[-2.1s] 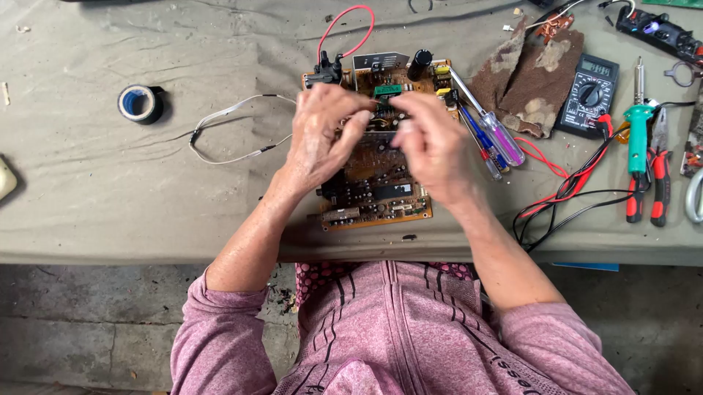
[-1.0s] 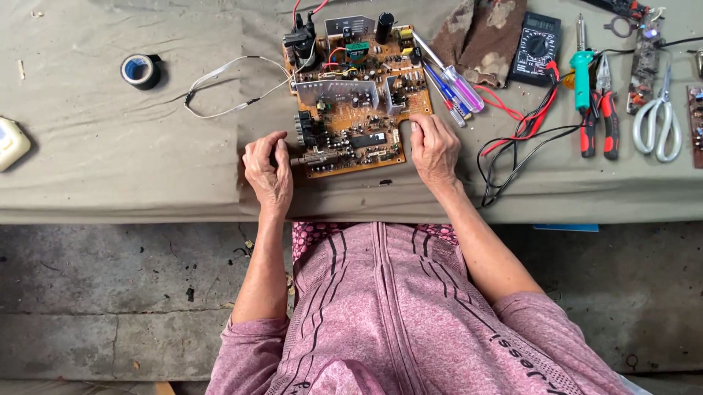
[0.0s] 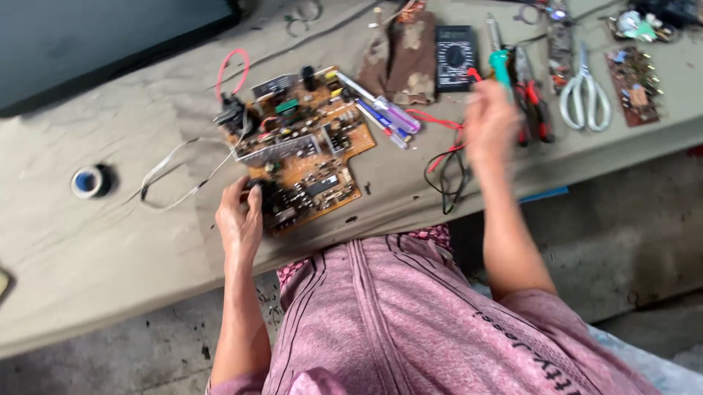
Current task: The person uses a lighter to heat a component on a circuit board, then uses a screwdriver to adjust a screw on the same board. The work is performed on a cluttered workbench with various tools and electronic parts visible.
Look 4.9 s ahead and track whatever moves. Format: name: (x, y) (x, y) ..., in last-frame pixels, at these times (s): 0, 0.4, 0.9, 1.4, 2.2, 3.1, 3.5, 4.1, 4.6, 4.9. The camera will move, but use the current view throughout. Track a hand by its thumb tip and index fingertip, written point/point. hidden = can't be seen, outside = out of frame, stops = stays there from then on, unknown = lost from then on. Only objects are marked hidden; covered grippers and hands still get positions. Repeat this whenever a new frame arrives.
orange lighter: (497, 70) (501, 61) (506, 50) (528, 38) (315, 158) (283, 171) (282, 171) (280, 171) (278, 170) (286, 163)
left hand: (253, 187)/(247, 178) (253, 190)/(244, 178) (229, 188)/(218, 179) (225, 172)/(217, 158) (252, 146)/(251, 135) (253, 144)/(252, 143) stops
right hand: (478, 97)/(474, 88) (535, 79)/(550, 75) (492, 58)/(521, 56) (530, 50)/(541, 40) (321, 153)/(299, 142) (281, 139)/(272, 172) (280, 141)/(272, 171) (279, 147)/(271, 172) (281, 143)/(269, 169) (300, 130)/(277, 160)

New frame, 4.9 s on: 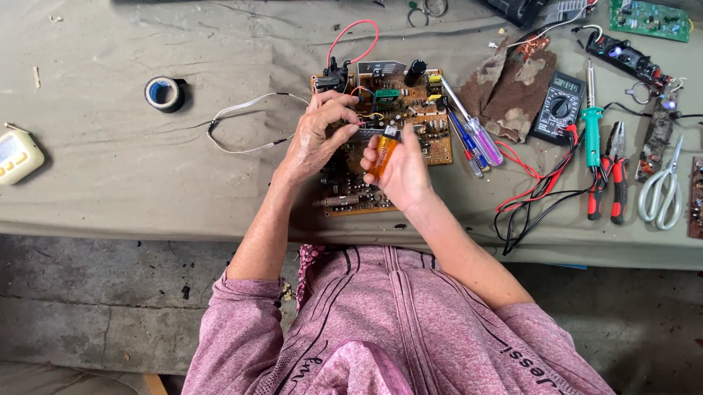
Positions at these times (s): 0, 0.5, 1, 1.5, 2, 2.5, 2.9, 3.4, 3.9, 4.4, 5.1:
orange lighter: (383, 153) (369, 162) (370, 160) (423, 140) (406, 120) (404, 122) (398, 124) (407, 124) (393, 128) (393, 126) (406, 126)
left hand: (358, 126)/(358, 123) (357, 127)/(359, 122) (356, 126)/(357, 121) (354, 129)/(361, 105) (378, 126)/(379, 121) (372, 124)/(373, 121) (375, 126)/(375, 117) (366, 127)/(371, 113) (377, 122)/(373, 121) (374, 120)/(370, 123) (366, 126)/(369, 114)
right hand: (407, 124)/(369, 144) (377, 136)/(355, 157) (380, 134)/(356, 151) (400, 137)/(398, 128) (382, 126)/(381, 114) (377, 127)/(377, 111) (380, 125)/(378, 113) (387, 123)/(385, 111) (384, 123)/(380, 116) (385, 123)/(381, 113) (390, 124)/(387, 114)

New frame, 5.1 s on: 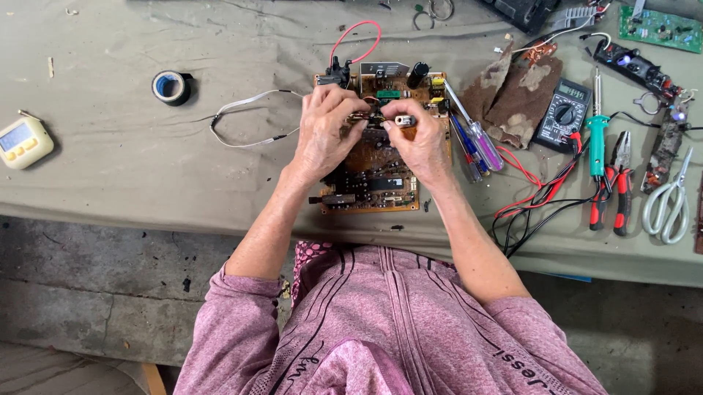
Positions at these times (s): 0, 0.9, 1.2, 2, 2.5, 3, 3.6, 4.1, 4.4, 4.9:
orange lighter: (405, 124) (393, 123) (403, 123) (399, 122) (401, 120) (393, 124) (387, 124) (403, 114) (428, 133) (375, 169)
left hand: (365, 123)/(368, 111) (371, 121)/(368, 116) (369, 121)/(367, 118) (373, 122)/(371, 120) (373, 120)/(371, 125) (368, 121)/(369, 122) (360, 119)/(361, 119) stops
right hand: (389, 122)/(386, 112) (387, 114)/(381, 105) (384, 117)/(381, 105) (381, 121)/(379, 115) (383, 119)/(378, 106) (380, 120)/(377, 110) (372, 121)/(370, 113) (382, 115)/(385, 101) (424, 137)/(419, 122) (382, 138)/(361, 168)

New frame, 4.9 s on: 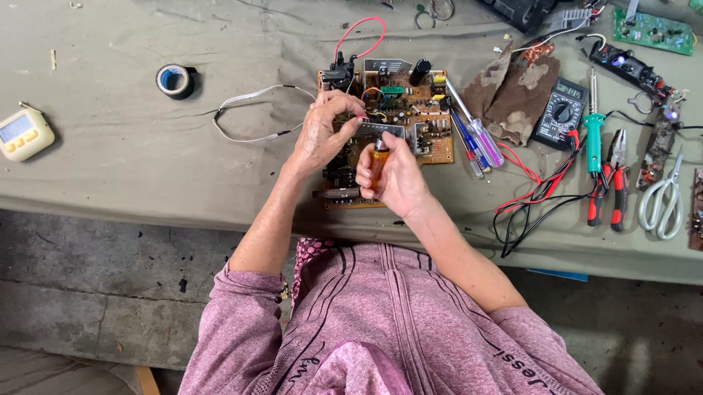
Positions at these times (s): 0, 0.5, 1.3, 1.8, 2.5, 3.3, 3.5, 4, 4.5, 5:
orange lighter: (378, 163) (377, 157) (371, 157) (374, 151) (406, 115) (396, 113) (396, 111) (393, 111) (400, 108) (400, 108)
left hand: (360, 120)/(363, 116) (358, 115)/(363, 112) (357, 115)/(360, 111) (357, 116)/(360, 112) (372, 119)/(375, 108) (374, 114)/(376, 111) (375, 111)/(378, 109) (377, 110)/(380, 102) (373, 107)/(374, 104) (376, 112)/(380, 103)
right hand: (385, 132)/(364, 162) (390, 125)/(363, 151) (380, 134)/(359, 151) (387, 127)/(361, 143) (383, 120)/(382, 108) (386, 114)/(382, 102) (385, 114)/(384, 106) (387, 111)/(385, 104) (385, 115)/(382, 104) (388, 112)/(387, 101)

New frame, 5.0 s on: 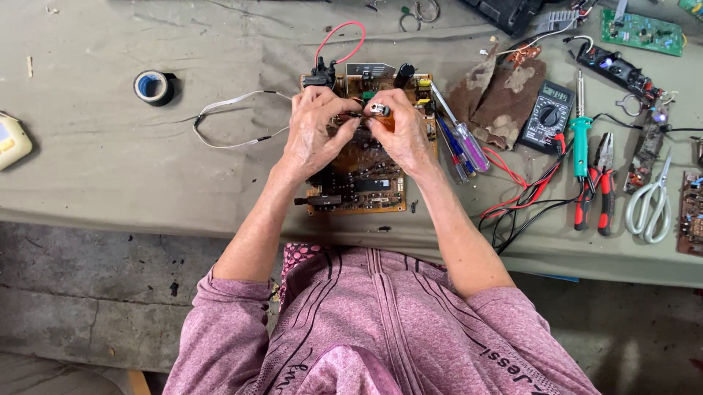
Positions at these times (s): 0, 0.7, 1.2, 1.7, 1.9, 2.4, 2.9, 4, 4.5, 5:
orange lighter: (382, 116) (384, 115) (376, 117) (385, 133) (372, 139) (365, 140) (366, 141) (369, 139) (373, 135) (376, 133)
left hand: (356, 121)/(360, 112) (352, 118)/(354, 107) (349, 119)/(350, 119) (346, 120)/(346, 121) (346, 120)/(346, 121) (347, 119)/(347, 122) (348, 122)/(347, 124) stops
right hand: (370, 119)/(368, 109) (372, 121)/(368, 110) (366, 122)/(362, 110) (366, 124)/(366, 109) (361, 121)/(357, 106) (361, 115)/(360, 119) (357, 120)/(355, 116) (354, 126)/(352, 119) (356, 128)/(356, 124) (358, 129)/(356, 124)

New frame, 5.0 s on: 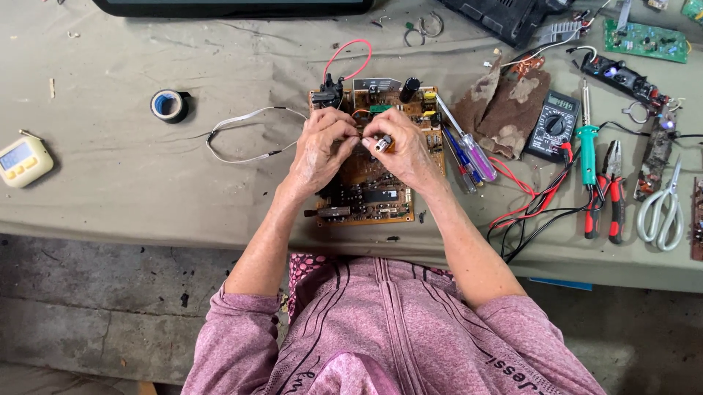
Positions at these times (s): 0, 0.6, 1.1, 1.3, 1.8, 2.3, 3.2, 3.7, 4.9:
orange lighter: (384, 144) (376, 154) (374, 155) (375, 155) (387, 148) (378, 155) (392, 136) (441, 142) (547, 161)
left hand: (356, 137)/(355, 140) (359, 133)/(359, 135) (360, 131)/(361, 134) (358, 131)/(358, 133) (352, 125)/(361, 126) (362, 134)/(361, 133) (359, 141)/(359, 145) (333, 134)/(335, 116) (317, 181)/(319, 166)
right hand: (367, 141)/(365, 136) (368, 134)/(369, 135) (371, 131)/(370, 134) (370, 133)/(370, 134) (379, 132)/(376, 125) (370, 137)/(369, 134) (370, 146)/(368, 142) (413, 137)/(415, 124) (541, 163)/(558, 141)

